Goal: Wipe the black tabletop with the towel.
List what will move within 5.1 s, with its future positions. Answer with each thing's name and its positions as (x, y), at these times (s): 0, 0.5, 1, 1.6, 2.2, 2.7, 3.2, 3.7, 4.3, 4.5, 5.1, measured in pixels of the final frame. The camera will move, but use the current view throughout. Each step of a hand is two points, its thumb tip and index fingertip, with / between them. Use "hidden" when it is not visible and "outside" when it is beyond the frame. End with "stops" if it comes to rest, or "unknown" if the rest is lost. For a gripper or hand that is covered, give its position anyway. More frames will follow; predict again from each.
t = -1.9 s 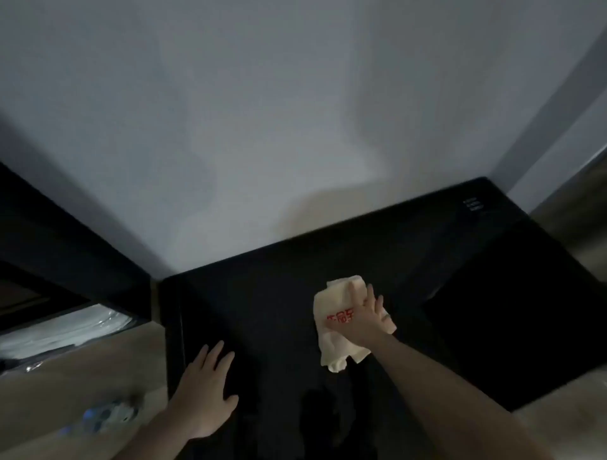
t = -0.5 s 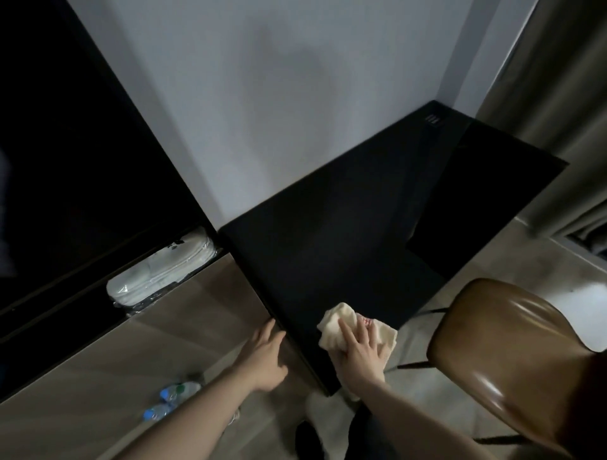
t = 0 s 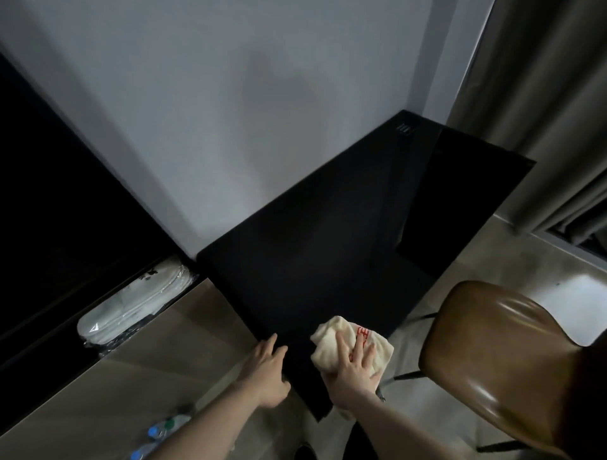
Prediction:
cream towel with red lettering: (350, 351) (386, 307) (412, 284) (417, 280) (460, 217) (460, 219) (465, 213) (490, 183) (499, 174) stops
left hand: (286, 377)/(283, 341) (325, 343)/(321, 309) (356, 340)/(353, 315) (356, 306)/(352, 277) (397, 255)/(393, 225) (382, 257)/(384, 230) (411, 222)/(413, 197) (426, 206)/(423, 173) (431, 200)/(423, 171) (433, 193)/(424, 171) (428, 186)/(420, 172)
right hand: (319, 368)/(343, 333) (359, 323)/(376, 290) (383, 288)/(403, 265) (402, 287)/(417, 259) (440, 214)/(470, 200) (438, 217)/(465, 204) (445, 206)/(474, 198) (475, 180)/(500, 169) (486, 169)/(509, 164) (483, 175)/(506, 169) (487, 170)/(508, 164)

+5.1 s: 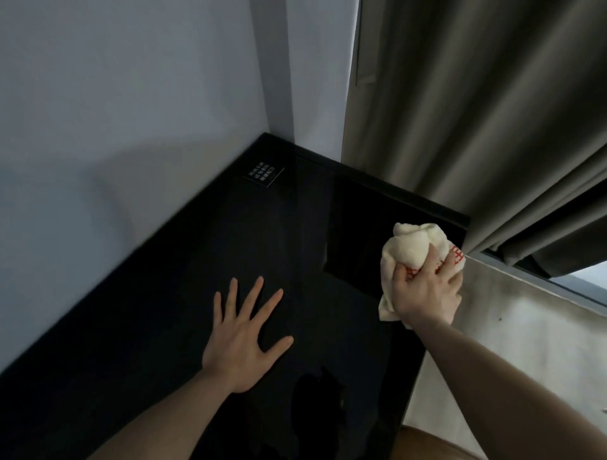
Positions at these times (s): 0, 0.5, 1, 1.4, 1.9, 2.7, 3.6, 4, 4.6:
cream towel with red lettering: (418, 268) (432, 236) (407, 300) (345, 446) outside outside outside outside outside
left hand: (291, 334)/(279, 288) (290, 332)/(279, 286) (272, 332)/(265, 295) outside outside outside outside outside outside
right hand: (399, 263)/(433, 246) (415, 232)/(447, 219) (385, 303)/(418, 281) (314, 451)/(358, 409) outside outside outside outside outside

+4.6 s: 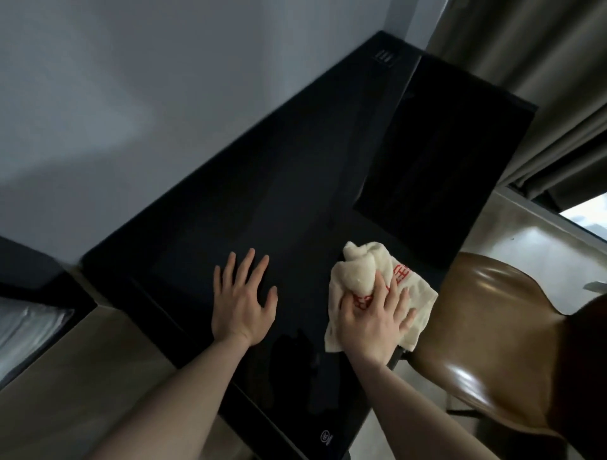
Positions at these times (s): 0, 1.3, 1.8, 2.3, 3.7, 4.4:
cream towel with red lettering: (377, 293) (389, 275) (408, 239) (460, 179) (503, 115) (497, 111)
left hand: (274, 287)/(265, 258) (272, 284)/(265, 257) (334, 239)/(331, 211) (395, 185)/(389, 161) (438, 143)/(419, 128) (435, 144)/(418, 129)
right hand: (349, 295)/(380, 273) (362, 271)/(393, 253) (383, 233)/(412, 222) (436, 176)/(461, 163) (486, 113)/(503, 101) (480, 109)/(498, 96)

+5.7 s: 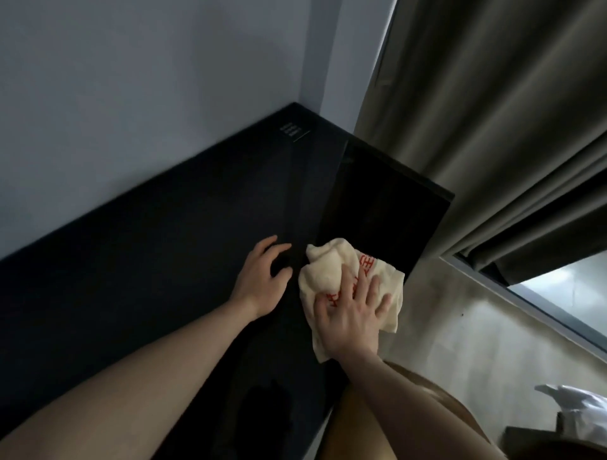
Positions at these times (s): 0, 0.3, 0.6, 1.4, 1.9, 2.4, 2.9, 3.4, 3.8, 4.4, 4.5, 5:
cream towel with red lettering: (347, 289) (330, 338) (326, 356) outside outside outside outside outside (215, 391) (299, 292) (304, 285) (309, 276)
left hand: (290, 268)/(290, 245) (106, 419)/(107, 372) outside/(12, 451) outside outside outside outside (33, 438)/(48, 378) (136, 354)/(140, 308) (208, 290)/(197, 260) stops
right hand: (321, 293)/(348, 264) (301, 345)/(329, 308) (294, 362)/(325, 323) outside/(230, 447) outside outside outside outside/(166, 414) (164, 376)/(234, 338) (258, 283)/(302, 256) (264, 275)/(307, 250) (273, 265)/(313, 242)

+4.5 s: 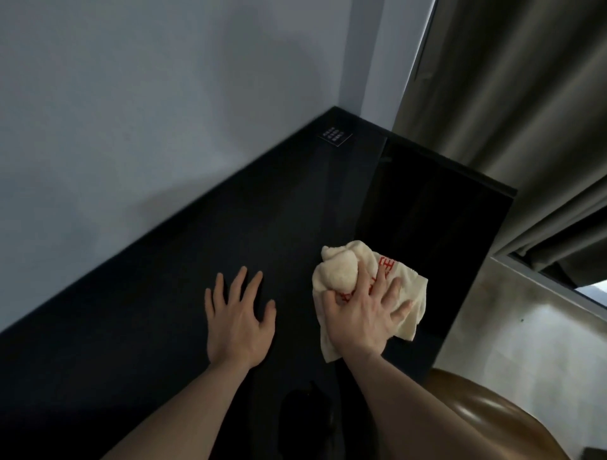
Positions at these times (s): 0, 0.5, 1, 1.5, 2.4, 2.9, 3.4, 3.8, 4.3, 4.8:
cream towel with red lettering: (366, 293) (371, 284) (406, 251) (447, 202) (437, 176) (422, 168) (416, 177) (388, 220) (336, 313) (303, 372)
left hand: (271, 298)/(257, 270) (271, 297)/(257, 269) (333, 254)/(322, 228) (364, 210)/(348, 189) (366, 206)/(348, 187) (364, 205)/(348, 186) (360, 209)/(347, 186) (333, 231)/(338, 217) (126, 403)/(130, 365) outside/(47, 438)
right hand: (326, 284)/(366, 257) (333, 273)/(372, 249) (375, 243)/(406, 221) (420, 195)/(445, 180) (415, 174)/(433, 156) (400, 165)/(417, 150) (393, 174)/(412, 158) (363, 219)/(386, 199) (297, 319)/(326, 287) (263, 381)/(296, 332)

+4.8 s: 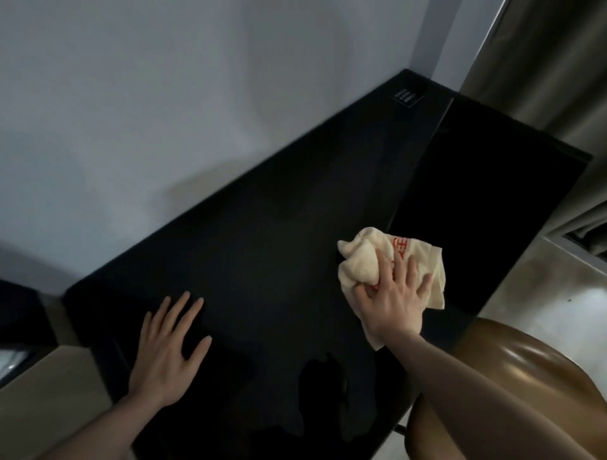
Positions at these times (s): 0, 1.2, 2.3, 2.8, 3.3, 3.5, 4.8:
cream towel with red lettering: (388, 279) (245, 417) (198, 404) (252, 345) (310, 280) (320, 269) (415, 194)
left hand: (208, 335)/(200, 303) (179, 338)/(187, 305) (153, 329)/(162, 294) (200, 297)/(199, 264) (219, 279)/(214, 257) (219, 278)/(214, 258) (347, 203)/(339, 181)
right hand: (356, 281)/(381, 250) (207, 408)/(253, 376) (155, 394)/(208, 359) (215, 334)/(260, 310) (278, 271)/(317, 247) (289, 260)/(324, 235) (388, 189)/(412, 169)

